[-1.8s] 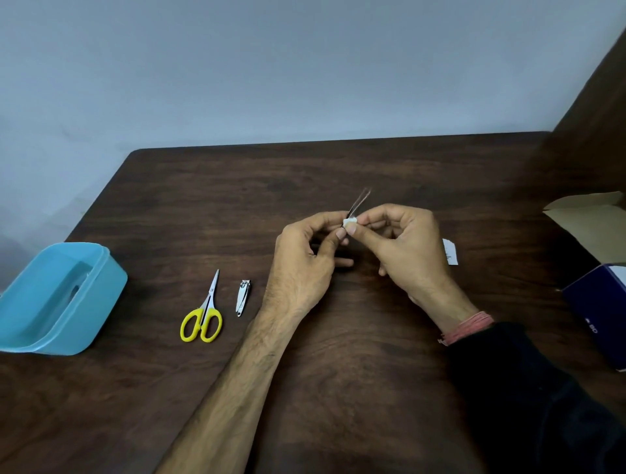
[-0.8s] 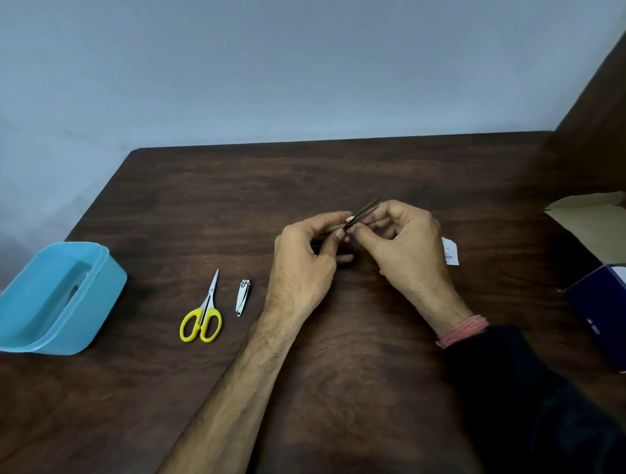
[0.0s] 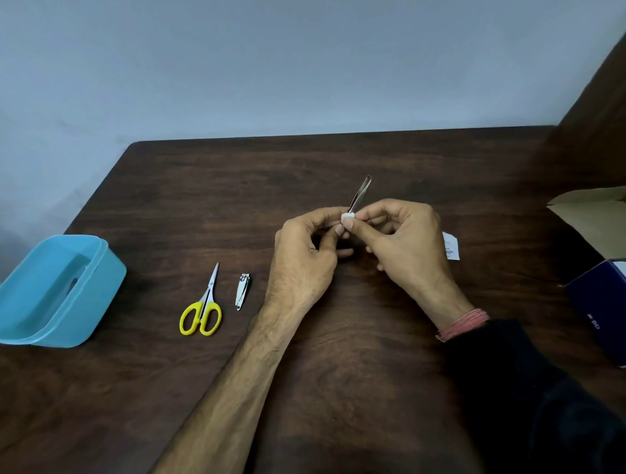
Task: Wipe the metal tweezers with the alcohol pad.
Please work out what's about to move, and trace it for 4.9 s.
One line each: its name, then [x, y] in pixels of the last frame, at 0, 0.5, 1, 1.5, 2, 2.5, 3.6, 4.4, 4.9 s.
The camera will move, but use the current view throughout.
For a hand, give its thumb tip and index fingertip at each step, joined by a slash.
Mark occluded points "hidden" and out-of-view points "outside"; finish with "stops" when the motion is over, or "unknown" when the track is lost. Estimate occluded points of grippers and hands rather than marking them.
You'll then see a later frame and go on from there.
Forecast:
small white alcohol pad: [347, 217] [350, 213] [354, 213] [359, 208] [350, 213] [348, 210] [353, 212] [362, 207] [384, 188]
right hand: [350, 217]/[356, 221] [350, 216]/[356, 218] [355, 215]/[359, 217] [358, 211]/[364, 214] [358, 216]/[358, 215] [361, 213]/[359, 211] [366, 217]/[362, 215] [370, 212]/[367, 210] [387, 195]/[389, 194]

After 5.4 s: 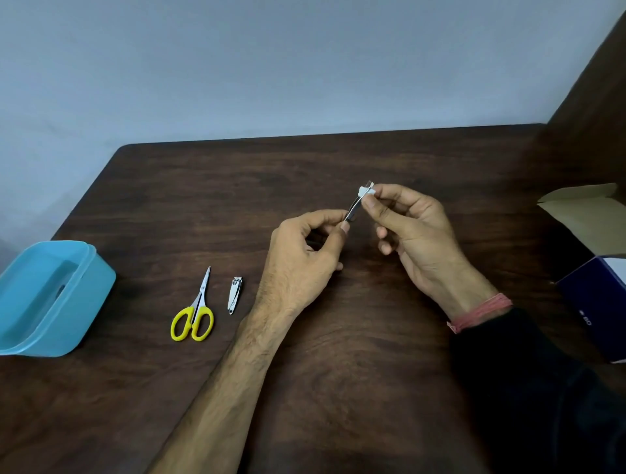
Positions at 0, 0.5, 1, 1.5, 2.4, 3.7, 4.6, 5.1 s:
metal tweezers: [358, 202] [357, 204] [350, 205] [346, 200] [344, 197] [352, 203] [352, 195] [352, 198]
small white alcohol pad: [366, 192] [366, 193] [358, 200] [359, 195] [376, 185] [377, 185] [356, 199] [360, 193]
left hand: [341, 223]/[349, 215] [342, 225]/[352, 220] [343, 216]/[353, 217] [334, 205]/[337, 237] [330, 203]/[330, 230] [337, 206]/[336, 238] [344, 219]/[347, 211] [349, 224]/[349, 218]
right hand: [365, 205]/[366, 200] [365, 201]/[362, 198] [358, 206]/[355, 207] [355, 203]/[355, 199] [375, 194]/[375, 189] [375, 194]/[375, 190] [355, 209]/[356, 207] [362, 205]/[361, 202]

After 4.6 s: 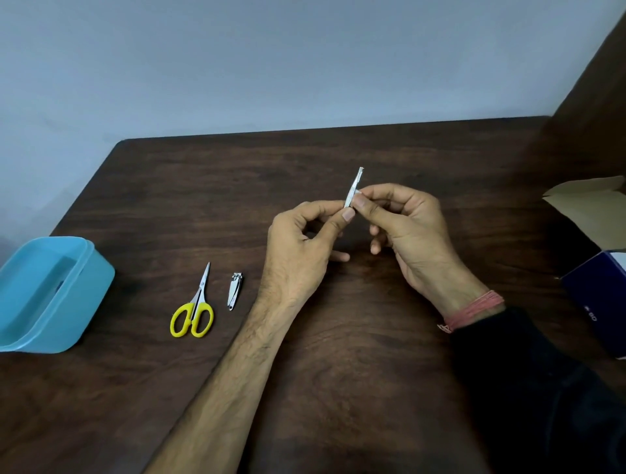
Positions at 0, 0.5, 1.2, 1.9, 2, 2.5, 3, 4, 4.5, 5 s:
metal tweezers: [353, 190] [353, 192] [336, 183] [331, 177] [331, 174] [321, 176] [323, 173] [350, 184] [354, 186] [359, 194]
small white alcohol pad: [357, 193] [361, 187] [345, 204] [349, 197] [349, 199] [348, 200] [337, 210] [349, 200] [346, 202] [353, 199]
left hand: [345, 214]/[348, 205] [350, 219]/[350, 213] [333, 207]/[337, 200] [340, 200]/[353, 193] [339, 200]/[350, 194] [329, 196]/[342, 192] [327, 199]/[332, 196] [342, 214]/[346, 201] [337, 214]/[344, 205] [339, 217]/[346, 210]
right hand: [357, 204]/[357, 201] [363, 200]/[362, 197] [348, 211]/[350, 209] [350, 211]/[350, 204] [348, 212]/[347, 208] [350, 208]/[349, 210] [343, 215]/[344, 209] [353, 205]/[358, 206] [349, 208]/[355, 209] [356, 202]/[361, 207]

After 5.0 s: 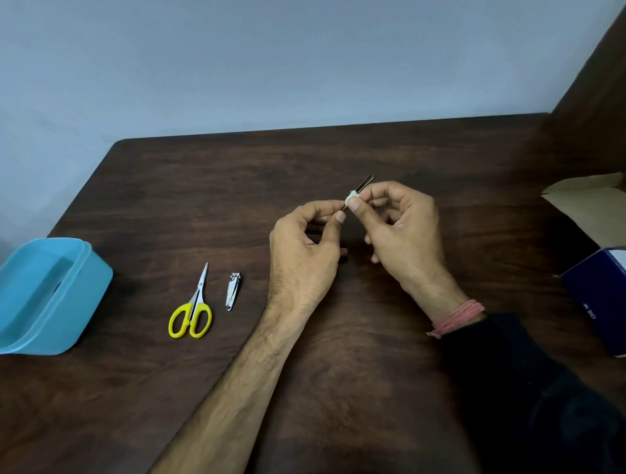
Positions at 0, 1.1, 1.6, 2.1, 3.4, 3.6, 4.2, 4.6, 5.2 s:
small white alcohol pad: [351, 197] [363, 190] [360, 191] [376, 178] [369, 181] [379, 179] [370, 188] stops
left hand: [337, 215]/[344, 208] [336, 211]/[345, 207] [336, 211]/[345, 207] [348, 221]/[357, 195] [338, 211]/[346, 193] [335, 213]/[345, 197] [326, 209]/[340, 194] [329, 208]/[343, 193] [332, 205]/[340, 194]
right hand: [354, 200]/[359, 205] [363, 192]/[368, 198] [364, 192]/[369, 197] [379, 182]/[381, 186] [369, 194]/[368, 185] [375, 189]/[373, 182] [369, 195]/[367, 194] [369, 193]/[367, 192] [366, 192]/[377, 183]

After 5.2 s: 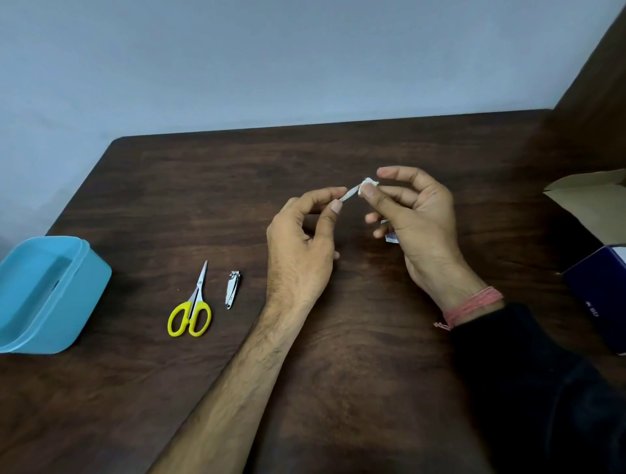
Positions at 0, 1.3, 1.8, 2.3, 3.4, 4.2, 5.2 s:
left hand: [332, 202]/[340, 192] [337, 207]/[342, 194] [339, 209]/[346, 195] [342, 211]/[347, 197] [346, 210]/[349, 197] [339, 207]/[343, 194] [340, 208]/[344, 196]
right hand: [367, 190]/[377, 180] [370, 188]/[371, 183] [364, 192]/[366, 185] [366, 191]/[360, 192] [369, 189]/[367, 185] [369, 193]/[366, 185] [368, 191]/[364, 191]

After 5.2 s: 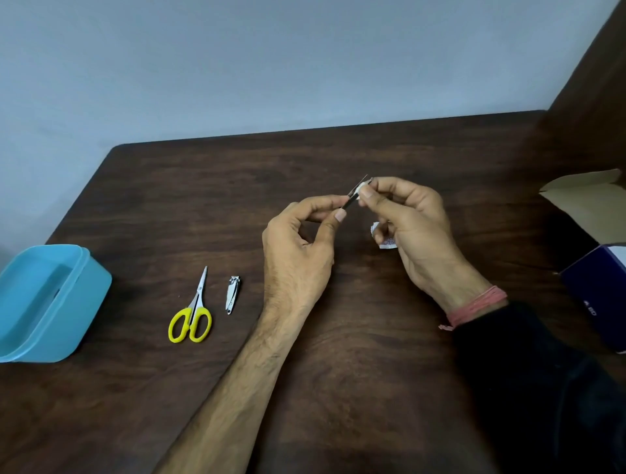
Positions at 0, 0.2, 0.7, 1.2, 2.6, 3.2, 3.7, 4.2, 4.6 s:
small white alcohol pad: [361, 188] [359, 189] [356, 192] [362, 189] [361, 192] [350, 204] [346, 205] [360, 190] [372, 182]
left hand: [338, 212]/[342, 199] [338, 212]/[342, 201] [336, 214]/[342, 202] [340, 215]/[344, 203] [350, 222]/[347, 217] [347, 220]/[344, 220] [340, 214]/[348, 213] [350, 223]/[352, 212] [353, 218]/[356, 211]
right hand: [365, 194]/[362, 195] [365, 193]/[361, 196] [360, 196]/[359, 200] [366, 192]/[362, 197] [365, 195]/[365, 200] [350, 208]/[350, 211] [346, 209]/[348, 211] [366, 195]/[364, 196] [376, 185]/[372, 191]

